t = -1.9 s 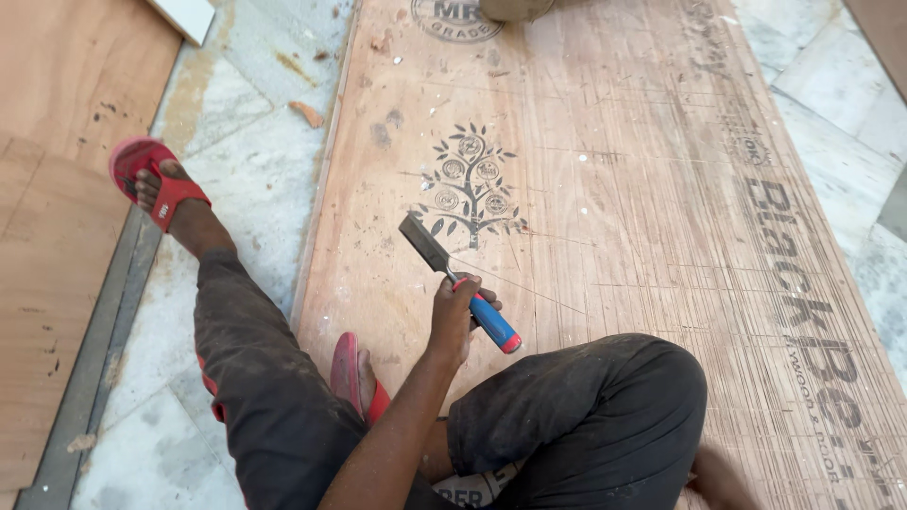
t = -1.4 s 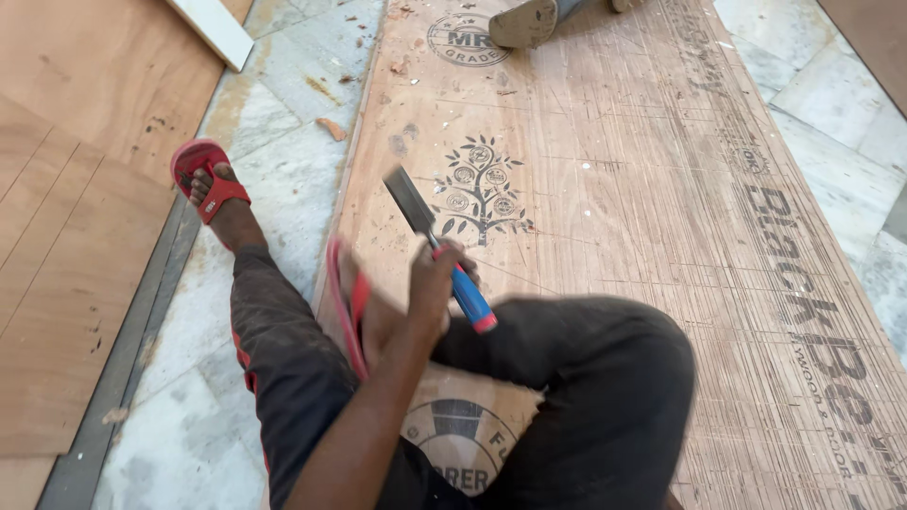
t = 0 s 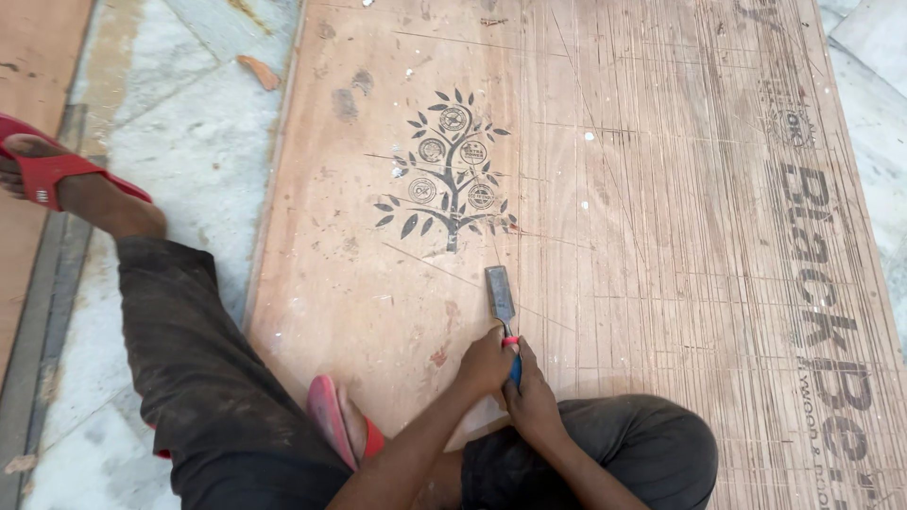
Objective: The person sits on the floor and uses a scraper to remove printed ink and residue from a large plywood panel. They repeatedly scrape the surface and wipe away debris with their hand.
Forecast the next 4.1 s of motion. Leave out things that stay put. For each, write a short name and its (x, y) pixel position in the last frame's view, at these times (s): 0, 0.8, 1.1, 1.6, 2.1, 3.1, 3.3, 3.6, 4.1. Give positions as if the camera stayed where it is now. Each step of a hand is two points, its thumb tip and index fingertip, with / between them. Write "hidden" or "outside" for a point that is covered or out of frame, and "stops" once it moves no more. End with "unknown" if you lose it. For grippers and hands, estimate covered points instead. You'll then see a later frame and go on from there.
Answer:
chisel with blue and red handle: (507, 331) (518, 287) (518, 279) (520, 264) (517, 268) (511, 277) (510, 275) (510, 272) (509, 283)
left hand: (516, 347)/(504, 336) (516, 306)/(526, 269) (514, 300)/(524, 266) (513, 302)/(522, 269) (510, 304)/(522, 266) (518, 300)/(518, 274) stops
right hand: (506, 375)/(524, 333) (518, 312)/(530, 283) (519, 311)/(530, 282) (519, 310)/(529, 282) (517, 308)/(529, 281) (514, 309)/(518, 287) stops

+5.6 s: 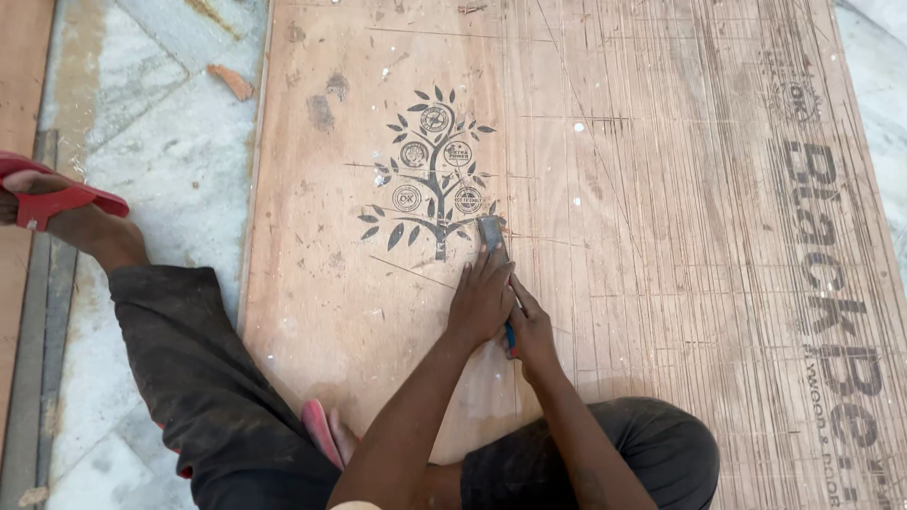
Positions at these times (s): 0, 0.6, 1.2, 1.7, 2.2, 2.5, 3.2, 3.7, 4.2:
chisel with blue and red handle: (502, 280) (475, 282) (460, 256) (462, 278) (458, 263) (457, 262) (461, 268) (459, 277) (458, 275)
left hand: (507, 300)/(508, 276) (481, 295)/(481, 271) (468, 264)/(468, 244) (474, 286)/(473, 263) (466, 270)/(467, 254) stops
right hand: (509, 312)/(511, 288) (486, 311)/(487, 288) (470, 278)/(471, 258) stops

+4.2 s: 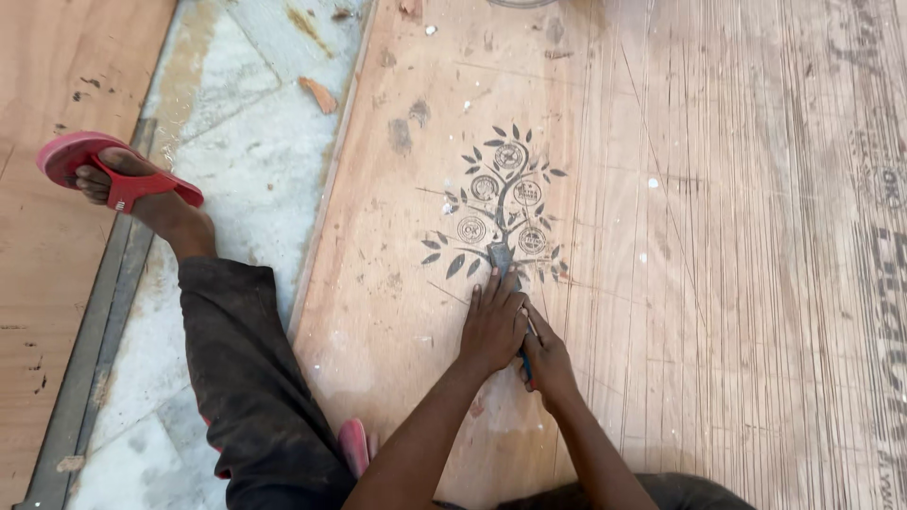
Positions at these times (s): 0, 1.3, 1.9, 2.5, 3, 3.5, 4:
chisel with blue and red handle: (513, 310) (458, 364) (445, 347) (431, 333) (437, 356) (437, 348) (437, 332)
left hand: (524, 303)/(523, 289) (465, 357)/(461, 337) (452, 354)/(448, 336) (445, 348)/(442, 324) (443, 342)/(442, 326) stops
right hand: (526, 324)/(525, 295) (468, 377)/(466, 346) (457, 377)/(457, 346) (448, 366)/(447, 342) (444, 361)/(445, 335) (448, 365)/(446, 338) (452, 361)/(450, 336)

